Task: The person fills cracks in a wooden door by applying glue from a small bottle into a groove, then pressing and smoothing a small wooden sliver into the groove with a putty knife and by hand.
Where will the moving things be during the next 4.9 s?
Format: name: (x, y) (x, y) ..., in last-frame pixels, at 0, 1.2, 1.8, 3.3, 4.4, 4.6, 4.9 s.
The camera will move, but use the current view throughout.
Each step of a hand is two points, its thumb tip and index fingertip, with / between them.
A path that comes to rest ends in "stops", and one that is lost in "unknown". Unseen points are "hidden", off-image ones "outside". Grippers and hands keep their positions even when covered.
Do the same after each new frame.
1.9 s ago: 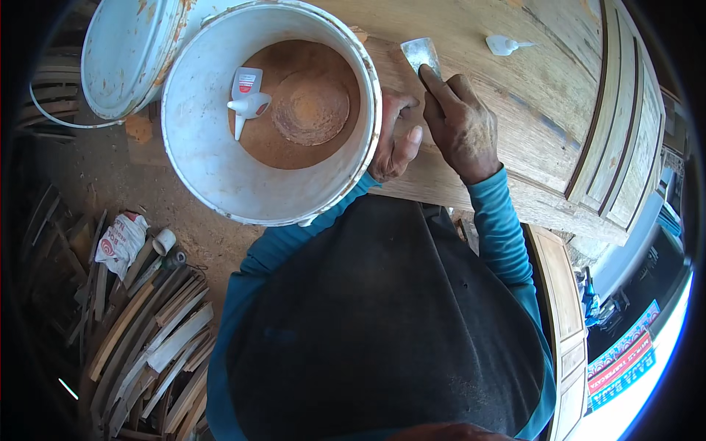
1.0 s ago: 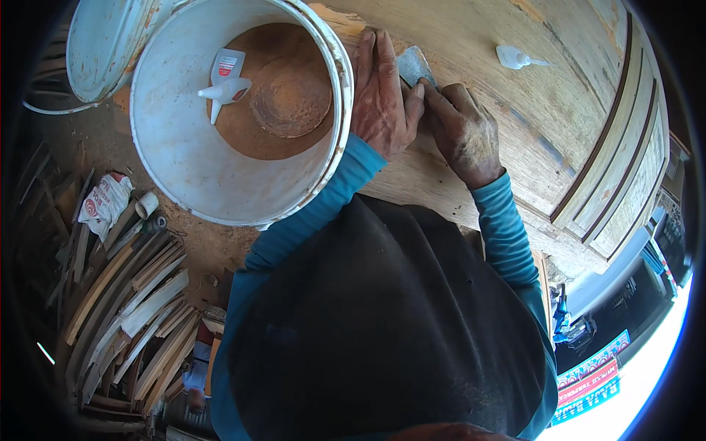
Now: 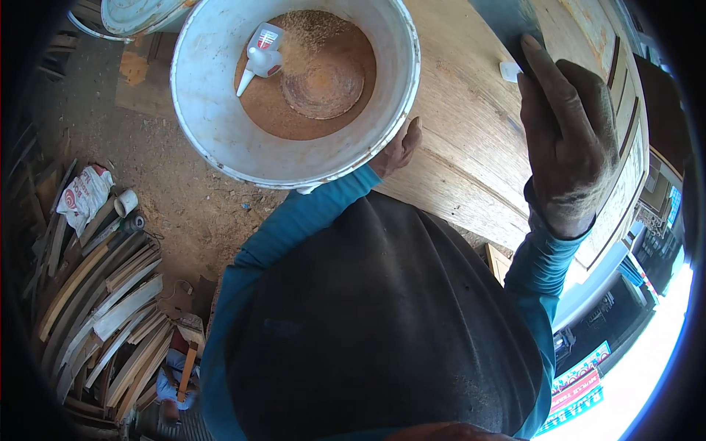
putty knife with wooden handle: (523, 42) (430, 57) (443, 59) (443, 83) (415, 77) (415, 79) (436, 87)
left hand: (415, 125)/(418, 81) (397, 104)/(416, 83) (416, 106)/(410, 53) (425, 105)/(400, 39) (417, 115)/(398, 45) (417, 115)/(398, 45) (414, 110)/(397, 43)
right hand: (528, 83)/(526, 45) (445, 82)/(431, 60) (449, 82)/(446, 68) (423, 109)/(443, 86) (399, 112)/(415, 78) (395, 112)/(410, 79) (414, 113)/(435, 88)

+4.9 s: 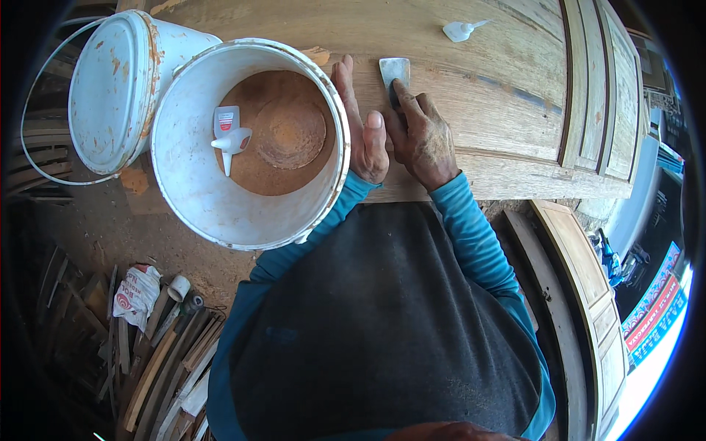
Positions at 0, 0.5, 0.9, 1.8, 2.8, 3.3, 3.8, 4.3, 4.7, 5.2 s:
putty knife with wooden handle: (396, 84) (444, 96) (542, 47) (544, 61) stops
small white glue bottle: (458, 31) (458, 31) (458, 31) (545, 52) (574, 126) (574, 128) (572, 126) (573, 127) (571, 125) (568, 124)
thin glue nozzle tip: (482, 23) (482, 23) (482, 23) (575, 56) hidden hidden hidden hidden (588, 132) (587, 131)
left hand: (380, 119)/(337, 64) (373, 178)/(377, 148) (241, 255)/(238, 229) (365, 186)/(330, 171) (375, 187)/(333, 173) (373, 192)/(331, 175) (370, 195)/(326, 176) (365, 197)/(325, 176) (366, 192)/(323, 174) (353, 190)/(314, 172)
right hand: (390, 117)/(398, 83) (442, 128)/(448, 94) (537, 60)/(540, 48) (538, 54)/(538, 47) (573, 126)/(566, 123) (572, 128)/(570, 128) (572, 126)/(568, 125) (572, 127)/(569, 123) (569, 126)/(567, 120) (564, 124)/(565, 118)

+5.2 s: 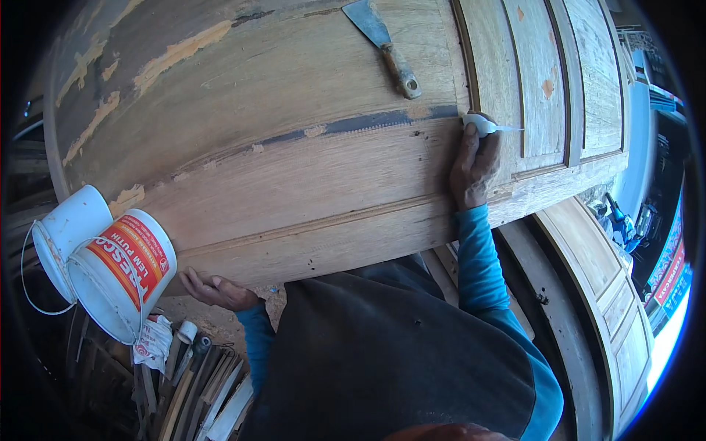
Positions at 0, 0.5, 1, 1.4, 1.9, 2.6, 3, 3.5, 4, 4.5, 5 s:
small white glue bottle: (478, 125) (477, 129) (474, 125) (464, 149) (483, 177) (480, 154) (479, 141) stops
thin glue nozzle tip: (507, 129) (502, 138) (495, 124) (474, 125) (509, 158) (453, 136) (447, 124) (444, 123) (443, 123) stops
left hand: (214, 280)/(188, 267) (211, 282)/(184, 270) (275, 284)/(270, 259) outside/(407, 382) outside outside (272, 240)/(298, 227) (284, 230)/(283, 227) stops
right hand: (473, 127)/(477, 115) (469, 130)/(475, 119) (460, 126)/(471, 113) (450, 151)/(469, 136) (468, 173)/(480, 165) (484, 153)/(476, 149) (482, 139)/(477, 135) (479, 137)/(475, 135) (477, 135)/(476, 132) stops

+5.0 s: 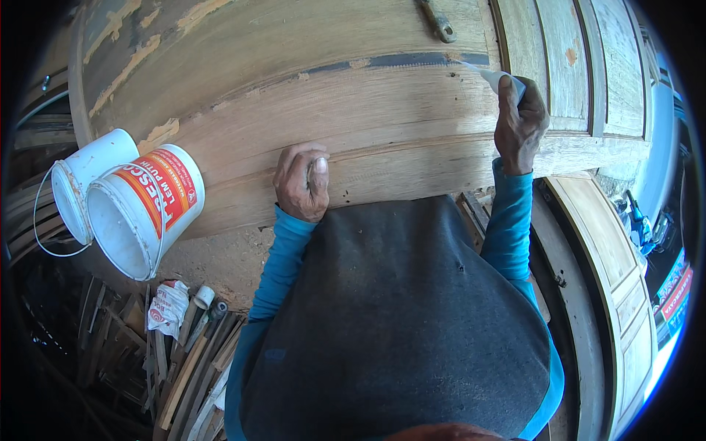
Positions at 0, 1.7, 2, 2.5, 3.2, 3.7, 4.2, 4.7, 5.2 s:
small white glue bottle: (505, 85) (512, 86) (511, 85) (512, 86) (508, 83) (485, 82) (400, 125) (337, 201) (367, 210)
thin glue nozzle tip: (472, 67) (479, 66) (478, 66) (478, 66) (477, 67) (475, 39) (414, 74) (369, 167) (403, 179)
right hand: (505, 75)/(504, 81) (510, 75)/(511, 77) (509, 75)/(509, 77) (509, 75)/(511, 78) (504, 73)/(506, 78) (499, 92)/(480, 75) (409, 147)/(394, 132) (355, 190)/(357, 174) (396, 192)/(390, 187)

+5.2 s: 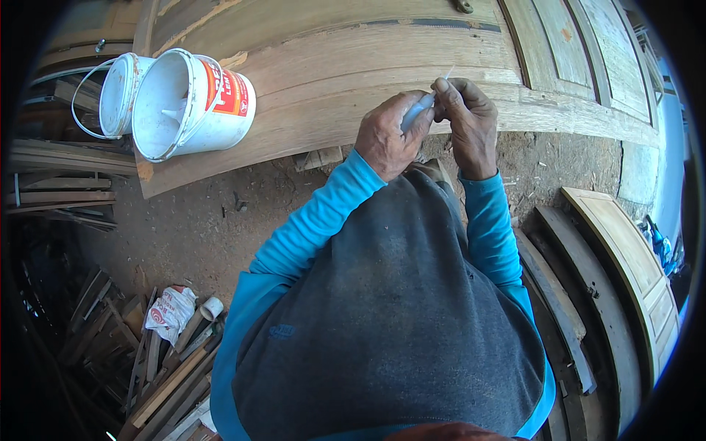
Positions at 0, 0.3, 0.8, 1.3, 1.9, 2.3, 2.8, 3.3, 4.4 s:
small white glue bottle: (417, 112) (464, 111) (473, 108) (419, 89) (356, 81) (368, 79) (374, 99) (334, 55) (380, 96)
thin glue nozzle tip: (447, 76) (484, 96) (496, 87) (471, 72) (432, 54) (401, 42) hidden hidden (451, 99)
left hand: (429, 114)/(425, 98) (477, 115)/(469, 104) (485, 107)/(481, 110) (431, 94)/(418, 84) (346, 58)/(374, 76) (382, 74)/(383, 73) (371, 78)/(392, 91) (349, 57)/(337, 50) (379, 97)/(375, 88)
right hand: (442, 83)/(436, 91) (488, 88)/(483, 101) (498, 83)/(488, 93) (436, 53)/(435, 72) (378, 28)/(376, 46) (390, 41)/(398, 59) (452, 33)/(447, 41) (457, 103)/(466, 111) (388, 117)/(394, 99)

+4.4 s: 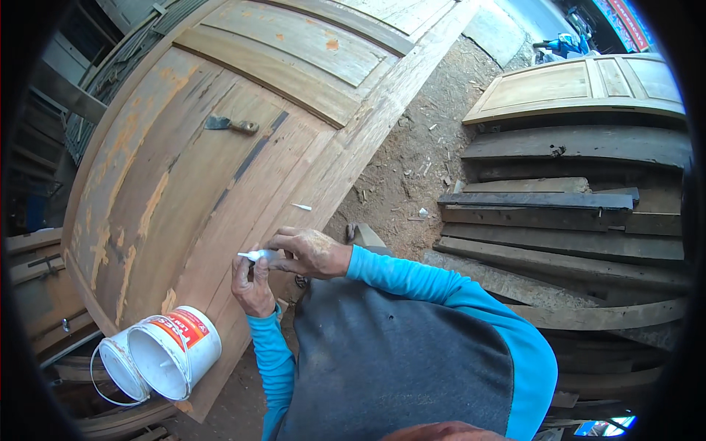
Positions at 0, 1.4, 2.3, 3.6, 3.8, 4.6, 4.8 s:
capped glue bottle with red label: (173, 357) (173, 357) (114, 350) (166, 335) stops
capped glue bottle with red label: (169, 348) (169, 348) (169, 348) (146, 349) (92, 335) (104, 26) hidden
left hand: (262, 257)/(256, 250) (265, 317)/(229, 311) (250, 324)/(232, 316) (241, 319)/(233, 314) (242, 318)/(233, 313) (182, 201)/(162, 174) (171, 178)/(144, 142)
right hand: (276, 267)/(270, 250) (177, 252)/(178, 239) (101, 342)/(102, 337) (148, 353)/(145, 355) (87, 340)/(80, 339) unknown

